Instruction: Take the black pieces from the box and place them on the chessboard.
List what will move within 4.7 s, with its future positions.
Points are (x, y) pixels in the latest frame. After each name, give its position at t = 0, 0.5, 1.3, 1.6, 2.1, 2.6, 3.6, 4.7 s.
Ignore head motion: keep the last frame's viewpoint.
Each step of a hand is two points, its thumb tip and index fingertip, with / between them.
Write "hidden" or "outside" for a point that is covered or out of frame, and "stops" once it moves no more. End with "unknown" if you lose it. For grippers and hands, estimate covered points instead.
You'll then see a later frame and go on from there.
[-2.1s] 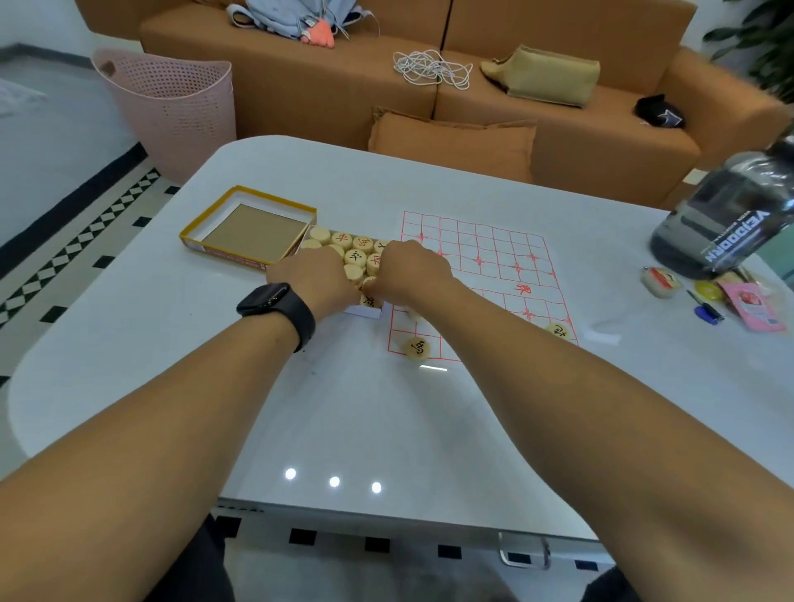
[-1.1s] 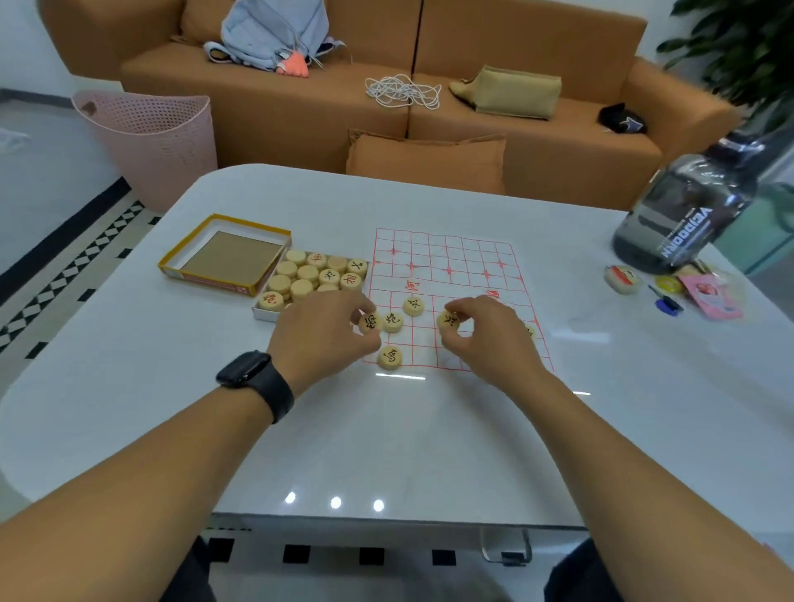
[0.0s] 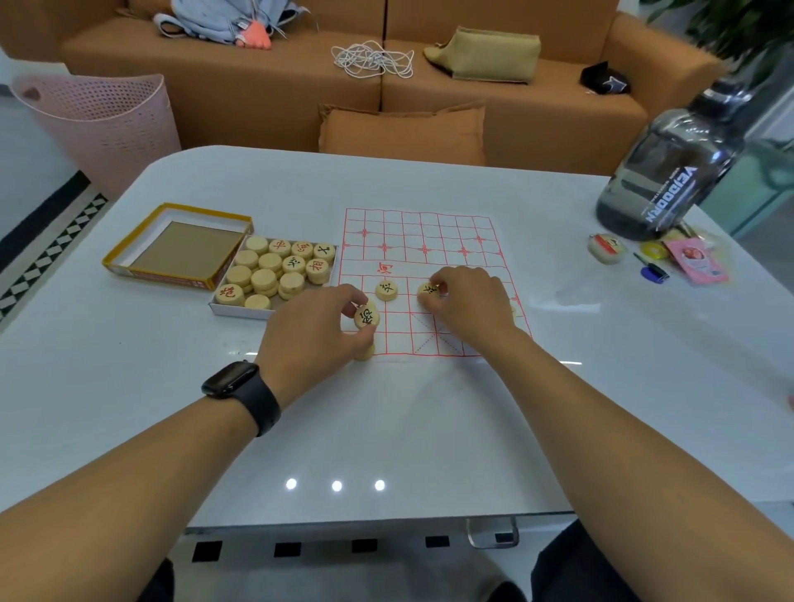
round wooden black elephant piece: (366, 318) (375, 324) (410, 330) (420, 329) (393, 348) stops
round wooden black soldier piece: hidden hidden hidden hidden hidden hidden (290, 257) (330, 255)
left hand: (375, 320)/(368, 298) (380, 331)/(360, 315) (358, 320)/(362, 314) (364, 338)/(363, 322) (345, 333)/(348, 317) (347, 327)/(349, 315) (281, 291)/(263, 302) (311, 267)/(308, 260)
right hand: (424, 289)/(432, 283) (393, 334)/(386, 306) (412, 341)/(410, 317) (420, 340)/(421, 319) (388, 354)/(395, 334) (461, 285)/(457, 277) (292, 254)/(315, 259) (328, 260)/(336, 263)

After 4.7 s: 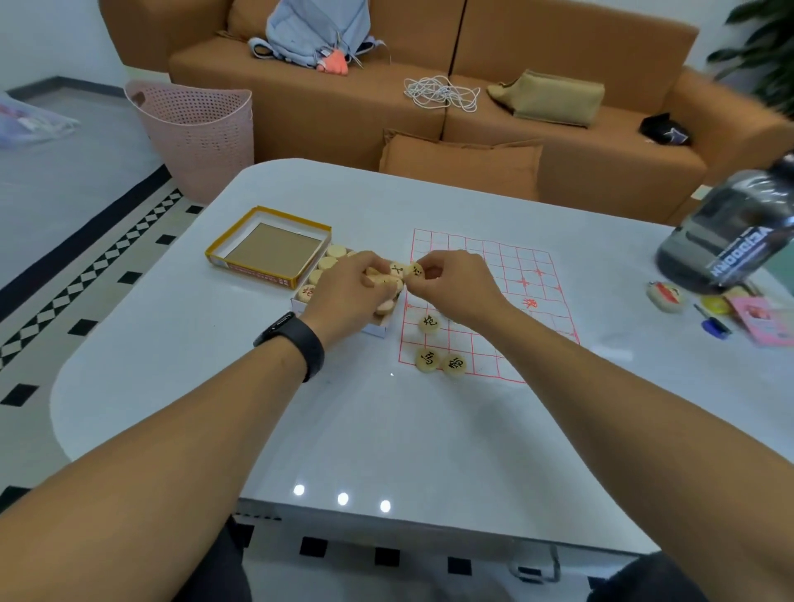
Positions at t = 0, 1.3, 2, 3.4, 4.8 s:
round wooden black soldier piece: (416, 271) (546, 319) hidden (534, 324) (534, 324)
round wooden black soldier piece: (390, 284) (457, 310) (421, 300) (411, 299) hidden
left hand: (394, 279)/(390, 273) (457, 323)/(455, 302) (426, 309)/(419, 284) (409, 294)/(406, 281) (315, 303)/(308, 289)
right hand: (409, 275)/(413, 278) (545, 318)/(554, 310) (480, 317)/(482, 318) (462, 329)/(460, 334) (359, 309)/(359, 308)

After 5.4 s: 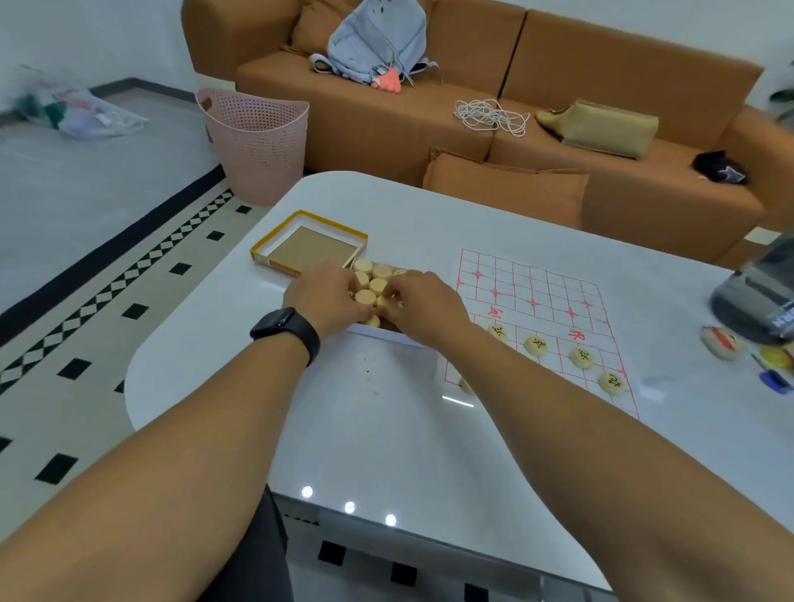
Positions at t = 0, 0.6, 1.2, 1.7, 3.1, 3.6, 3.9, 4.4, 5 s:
round wooden black general piece: hidden hidden hidden hidden (541, 400) (547, 401) (558, 405) stops
round wooden black advisor piece: hidden hidden hidden hidden (611, 405) (608, 408) (608, 414) (596, 419) hidden
left hand: (373, 305)/(360, 291) (384, 291)/(376, 304) (397, 315)/(390, 311) (399, 324)/(376, 319) (552, 408)/(534, 388) (560, 407)/(544, 387) (564, 397)/(541, 384) (528, 379)/(521, 383) (495, 342)/(490, 351)
right hand: (384, 300)/(389, 297) (420, 311)/(427, 322) (414, 324)/(425, 320) (404, 329)/(435, 320) (582, 405)/(585, 392) (579, 407)/(581, 394) (582, 415)/(583, 400) (574, 420)/(571, 403) (551, 371)/(546, 349)

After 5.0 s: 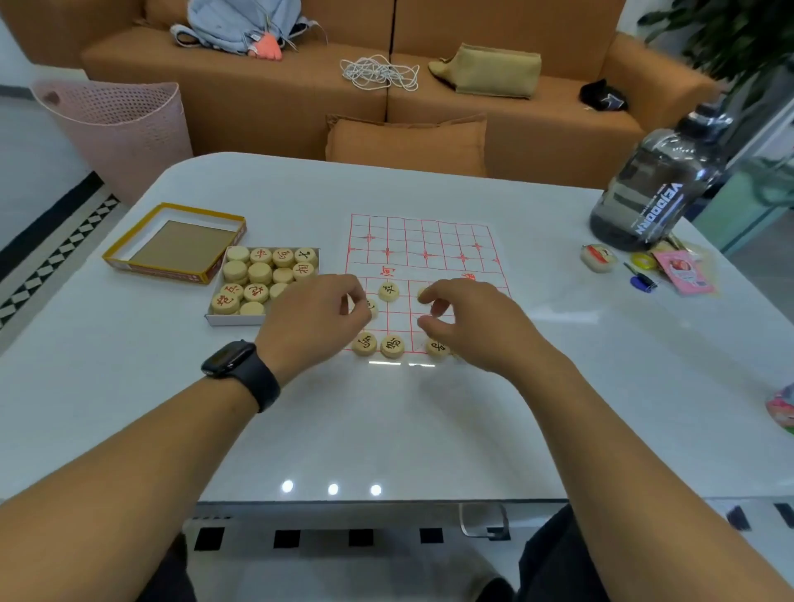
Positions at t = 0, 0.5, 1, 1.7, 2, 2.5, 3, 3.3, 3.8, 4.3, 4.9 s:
round wooden black elephant piece: hidden (295, 290) (298, 294) (358, 290) (379, 306) (382, 308) (354, 295) (359, 298) (398, 294) (384, 301) (477, 323)
round wooden red-marked chess piece: hidden (277, 292) (278, 294) (327, 291) (343, 302) (349, 304) (286, 289) (296, 288) hidden hidden hidden
left hand: (365, 300)/(363, 309) (251, 299)/(250, 297) (282, 295)/(269, 290) (329, 306)/(328, 293) (350, 320)/(345, 294) (365, 320)/(346, 305) (295, 295)/(289, 279) (316, 294)/(295, 279) (377, 288)/(379, 291) (377, 300)/(375, 298) (393, 326)/(403, 331)
right hand: (421, 315)/(418, 295) (302, 282)/(308, 281) (290, 300)/(316, 292) (353, 306)/(359, 284) (372, 325)/(386, 298) (373, 324)/(391, 300) (346, 311)/(365, 289) (351, 316)/(371, 293) (391, 307)/(404, 288) (378, 317)/(385, 291) (471, 331)/(475, 315)

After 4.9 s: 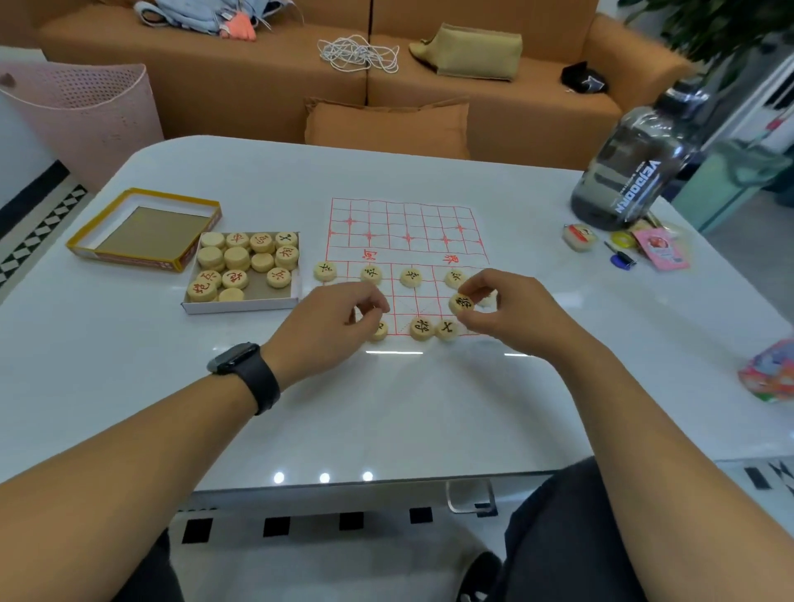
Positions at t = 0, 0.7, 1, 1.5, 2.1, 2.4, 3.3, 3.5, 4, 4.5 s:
round wooden black elephant piece: (462, 304) (477, 329) (470, 333) hidden hidden hidden hidden hidden hidden hidden
round wooden black horse piece: hidden hidden hidden hidden hidden hidden (251, 288) (261, 292) (271, 296) (269, 296)
left hand: (377, 309)/(387, 313) (402, 319)/(412, 325) (398, 320)/(407, 325) (340, 301)/(343, 302) (206, 295)/(214, 278) (207, 289)/(210, 270) (205, 288)/(200, 290) (207, 290)/(197, 296) (207, 297)/(201, 285) (180, 287)/(202, 273)
right hand: (456, 312)/(459, 296) (472, 336)/(476, 319) (463, 340)/(469, 319) (359, 308)/(360, 288) (238, 291)/(223, 296) (252, 287)/(249, 288) (255, 293)/(249, 280) (270, 281)/(261, 278) (282, 274)/(258, 282) (267, 278)/(255, 281)

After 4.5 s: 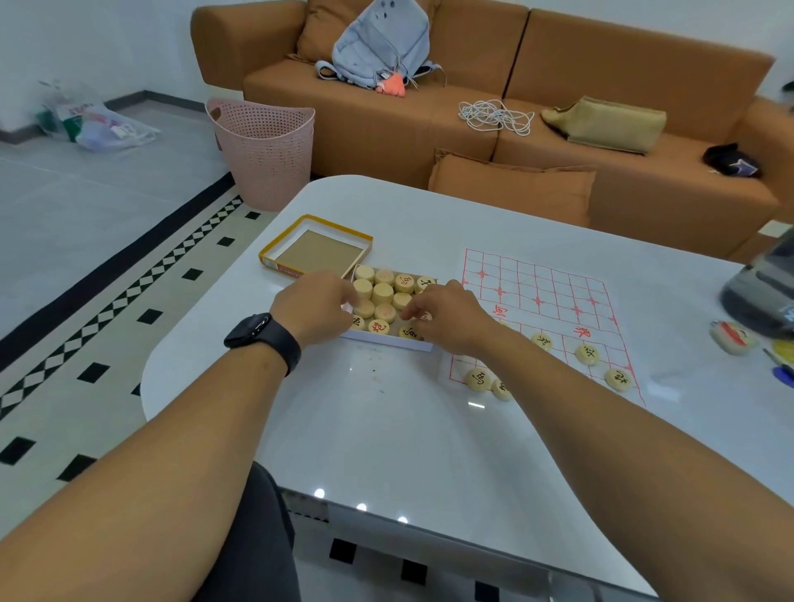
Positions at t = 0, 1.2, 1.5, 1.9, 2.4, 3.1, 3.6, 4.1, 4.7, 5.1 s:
round wooden black horse piece: (409, 331) (452, 302) (508, 332) (582, 350) (635, 411) (630, 421) stops
round wooden black chariot piece: (356, 324) (399, 315) (462, 353) (513, 387) (562, 428) (568, 435) (570, 437) (577, 435) (585, 437) (670, 432)
left hand: (343, 309)/(360, 300) (401, 305)/(395, 304) (457, 345)/(472, 342) (529, 400)/(516, 374) (576, 444)/(570, 414) (578, 448)/(570, 414) (577, 451)/(568, 415) (577, 454)/(582, 405) (576, 456)/(582, 390) (576, 449)/(581, 416)
right hand: (413, 316)/(400, 316) (467, 293)/(441, 287) (522, 330)/(501, 321) (574, 360)/(580, 336) (635, 419)/(638, 395) (632, 427)/(637, 417) (631, 420)/(633, 402) (577, 452)/(568, 419) (582, 454)/(582, 423) (662, 438)/(669, 415)

